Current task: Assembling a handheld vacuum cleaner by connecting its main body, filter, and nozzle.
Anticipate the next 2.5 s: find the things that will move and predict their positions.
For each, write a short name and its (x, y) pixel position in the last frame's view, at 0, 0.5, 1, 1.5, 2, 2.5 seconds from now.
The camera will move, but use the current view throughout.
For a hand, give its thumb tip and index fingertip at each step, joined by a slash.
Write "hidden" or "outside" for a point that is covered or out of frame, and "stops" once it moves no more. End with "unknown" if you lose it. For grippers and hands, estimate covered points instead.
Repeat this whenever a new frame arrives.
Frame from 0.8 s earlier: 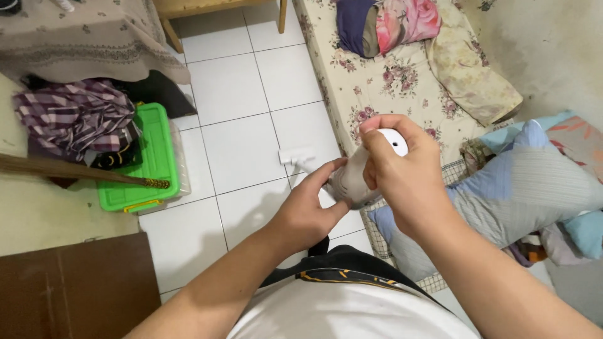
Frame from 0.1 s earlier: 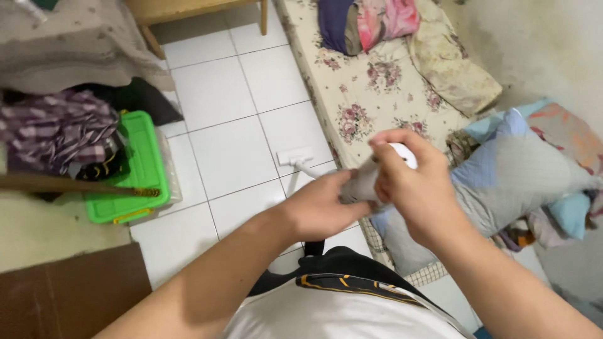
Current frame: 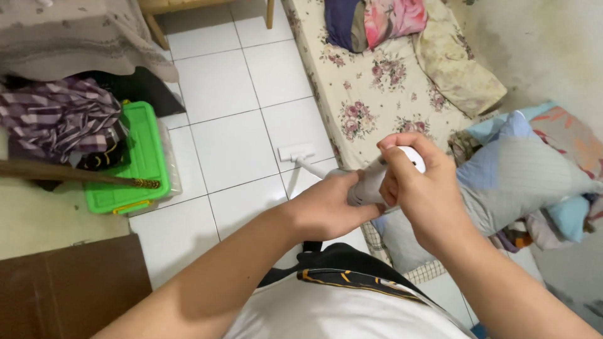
white stick vacuum cleaner: (364, 186) (349, 202) (330, 188) (377, 157) (382, 132) (400, 127)
left hand: (378, 213)/(373, 190) (368, 242)/(331, 157) (362, 238)/(339, 182) (410, 193)/(396, 180) (418, 177)/(395, 165) (440, 161)/(417, 159)
right hand: (387, 151)/(381, 150) (357, 171)/(355, 173) (354, 162)/(351, 164) (414, 106)/(392, 124) (399, 119)/(391, 125) (409, 124)/(406, 105)

